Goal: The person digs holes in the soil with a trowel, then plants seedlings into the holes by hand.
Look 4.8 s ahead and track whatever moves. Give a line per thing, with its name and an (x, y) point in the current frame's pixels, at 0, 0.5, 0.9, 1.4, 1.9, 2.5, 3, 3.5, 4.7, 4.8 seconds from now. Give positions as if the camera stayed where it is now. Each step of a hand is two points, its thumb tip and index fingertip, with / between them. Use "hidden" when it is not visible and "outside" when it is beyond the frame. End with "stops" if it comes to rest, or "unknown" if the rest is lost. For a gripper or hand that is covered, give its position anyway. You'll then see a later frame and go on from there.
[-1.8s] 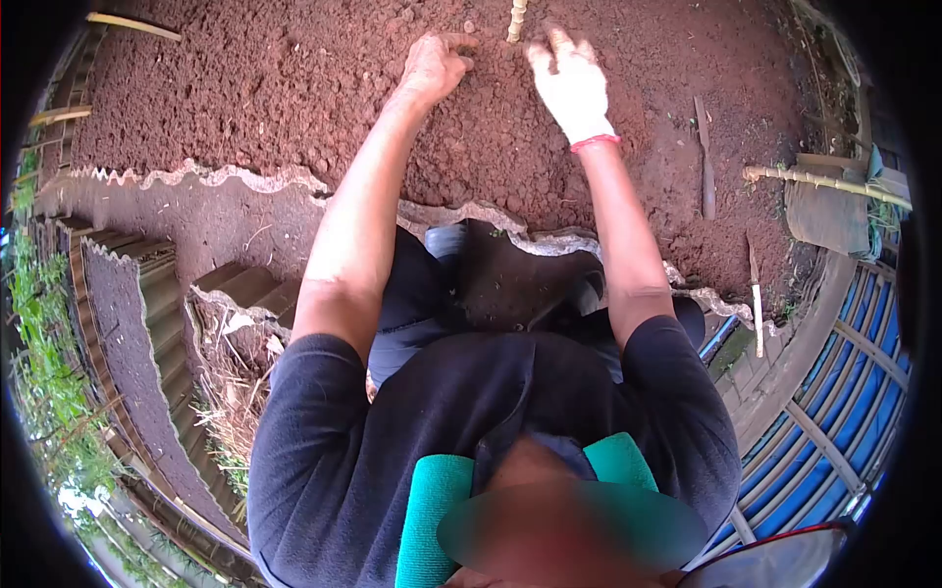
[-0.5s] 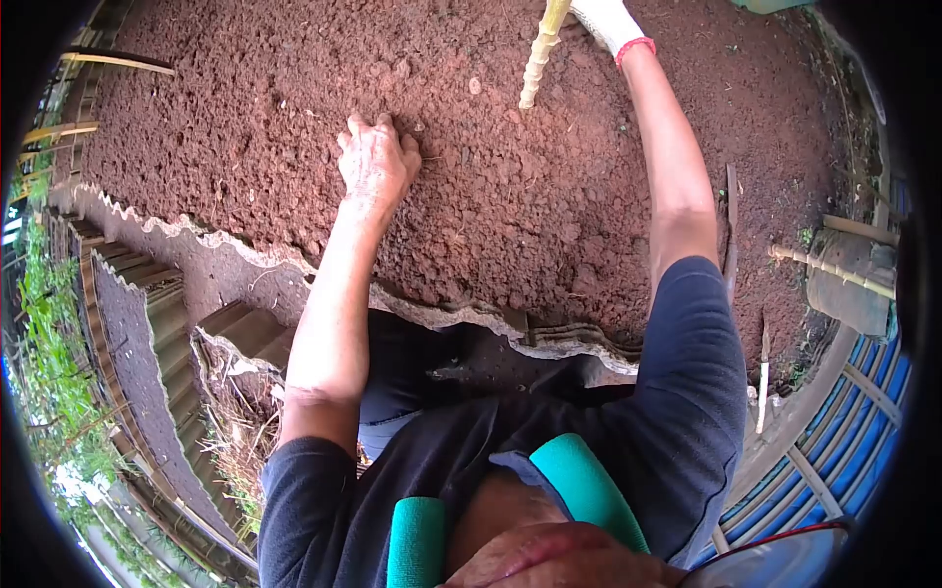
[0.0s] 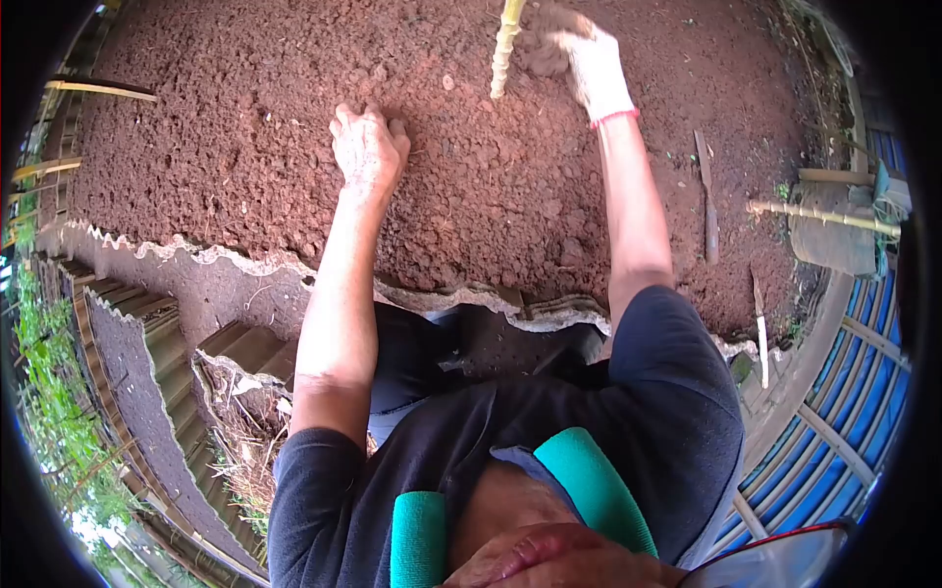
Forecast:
left hand: (396, 128)/(375, 108) (408, 123)/(392, 105) (393, 126)/(377, 110) (310, 112)/(304, 110) (135, 235)/(135, 226) (292, 127)/(281, 119) (341, 103)/(313, 77) unknown
right hand: (553, 37)/(541, 20) (553, 91)/(570, 87) (488, 13)/(493, 6) (554, 122)/(545, 110) (343, 84)/(343, 77) (471, 232)/(464, 221) (513, 288)/(512, 279) unknown

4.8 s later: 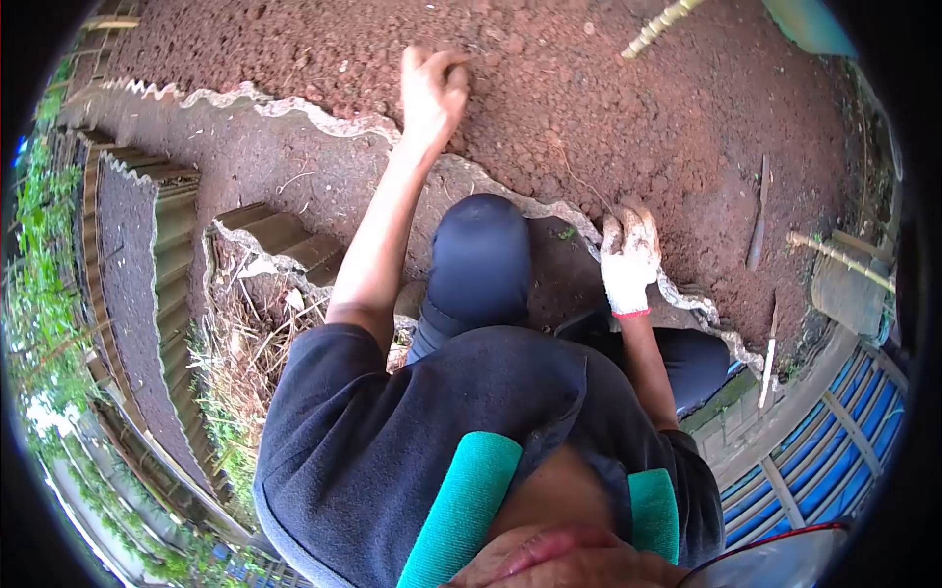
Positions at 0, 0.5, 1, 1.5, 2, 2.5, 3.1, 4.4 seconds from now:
left hand: (464, 73)/(467, 58) (303, 35)/(307, 28) outside (467, 25)/(483, 8) (458, 71)/(480, 55) (299, 40)/(295, 29) (512, 90)/(525, 73) (321, 195)/(322, 197)
right hand: (614, 220)/(620, 211) (611, 217)/(615, 211) (609, 215)/(612, 205) (607, 216)/(610, 207) (615, 205)/(618, 198) (603, 175)/(610, 162) (591, 202)/(601, 192) (345, 161)/(312, 125)

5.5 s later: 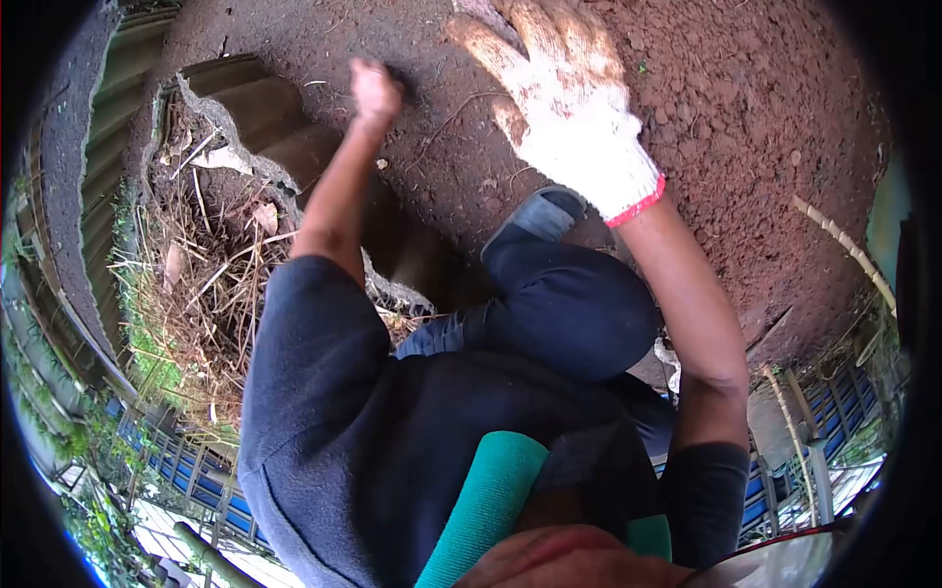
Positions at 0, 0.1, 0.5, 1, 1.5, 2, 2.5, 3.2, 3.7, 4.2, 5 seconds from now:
narrow rusty metal trowel: (771, 326) (771, 326) (771, 326) (771, 326) (771, 326) (759, 339) (631, 418) (565, 217) (577, 207) (574, 198) (564, 240)
left hand: (386, 74)/(380, 70) (424, 85)/(419, 81) (543, 192)/(518, 141) (555, 201)/(552, 161) (191, 280)/(179, 272) (156, 352)/(137, 359) (400, 221)/(375, 203) (386, 222)/(365, 209) (370, 212)/(351, 202) (363, 219)/(347, 210) (511, 162)/(509, 161)
right hand: (511, 99)/(473, 39) (507, 97)/(469, 35) (511, 104)/(479, 24) (509, 104)/(477, 23) (657, 286)/(683, 242) (741, 354)/(743, 353) (639, 447)/(659, 427) (564, 243)/(572, 231) (580, 219)/(572, 223) (562, 235)/(581, 219) (558, 288)/(569, 267)

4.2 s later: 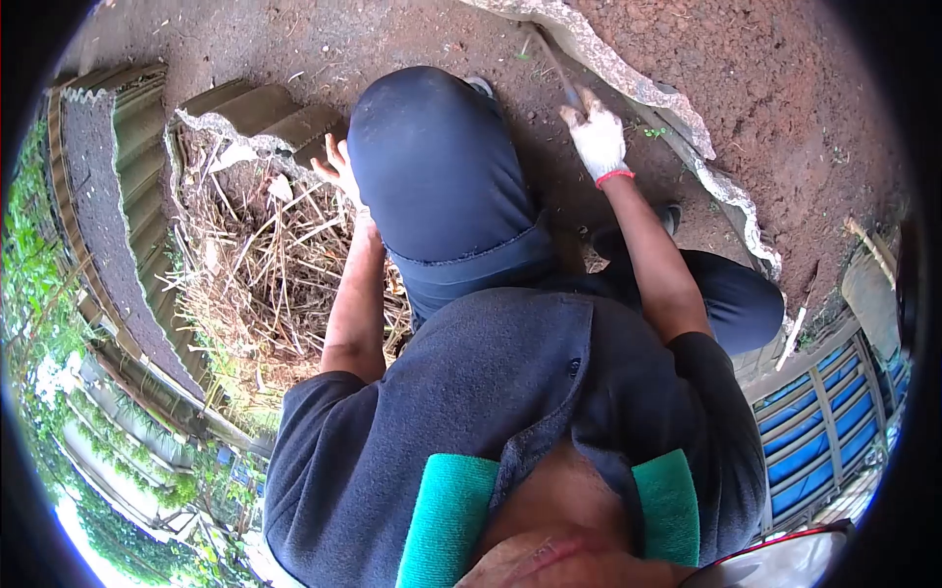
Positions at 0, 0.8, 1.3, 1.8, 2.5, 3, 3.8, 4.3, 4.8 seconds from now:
narrow rusty metal trowel: (559, 71) (538, 87) (651, 190) (693, 288) (805, 363) (827, 281) (841, 264) (809, 257) (799, 243)
small green leaf: hidden hidden (314, 84) (769, 410) hidden hidden hidden hidden hidden
left hand: (368, 164)/(355, 165) (454, 43)/(458, 46) (311, 36)/(315, 19) (777, 470)/(786, 449) (746, 180)/(734, 149) (752, 172)/(759, 144) (744, 158)/(743, 145) (762, 134)/(768, 128) (742, 54)/(747, 35)
right hand: (564, 110)/(579, 91) (557, 140)/(566, 121) (652, 239)/(663, 220) (682, 338)/(691, 312) (780, 385)/(791, 372) (837, 325)/(837, 305) (853, 311)/(850, 290) (841, 253)/(839, 241) (829, 256)/(830, 235)

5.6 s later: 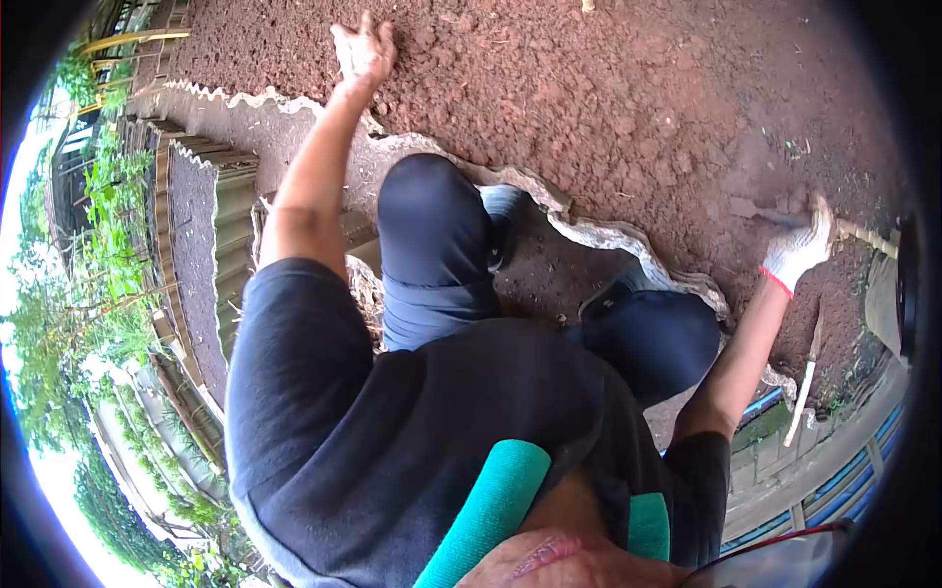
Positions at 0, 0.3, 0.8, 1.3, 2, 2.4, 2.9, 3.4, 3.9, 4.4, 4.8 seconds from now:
narrow rusty metal trowel: (768, 215) (767, 201) (757, 200) (761, 238) (794, 267) (816, 290) (812, 273) (807, 255) (802, 235) (772, 266) (748, 174)
left hand: (389, 26)/(366, 8) (503, 29)/(502, 6) (610, 161)/(620, 150) (633, 219)/(635, 204) (642, 223)/(639, 214) (693, 273)/(693, 254) (658, 242)/(663, 207) (654, 233)/(662, 203) (672, 194)/(687, 162) (653, 152)/(659, 150) (643, 117)/(650, 65)
right hand: (818, 202)/(816, 194) (769, 195)/(786, 174) (808, 192)/(804, 179) (801, 215)/(794, 205) (900, 277)/(898, 262) (891, 286)/(885, 272) (897, 274)/(895, 267) (893, 232)/(892, 221) (841, 235)/(844, 227) (804, 259)/(803, 238) (777, 122)/(776, 121)

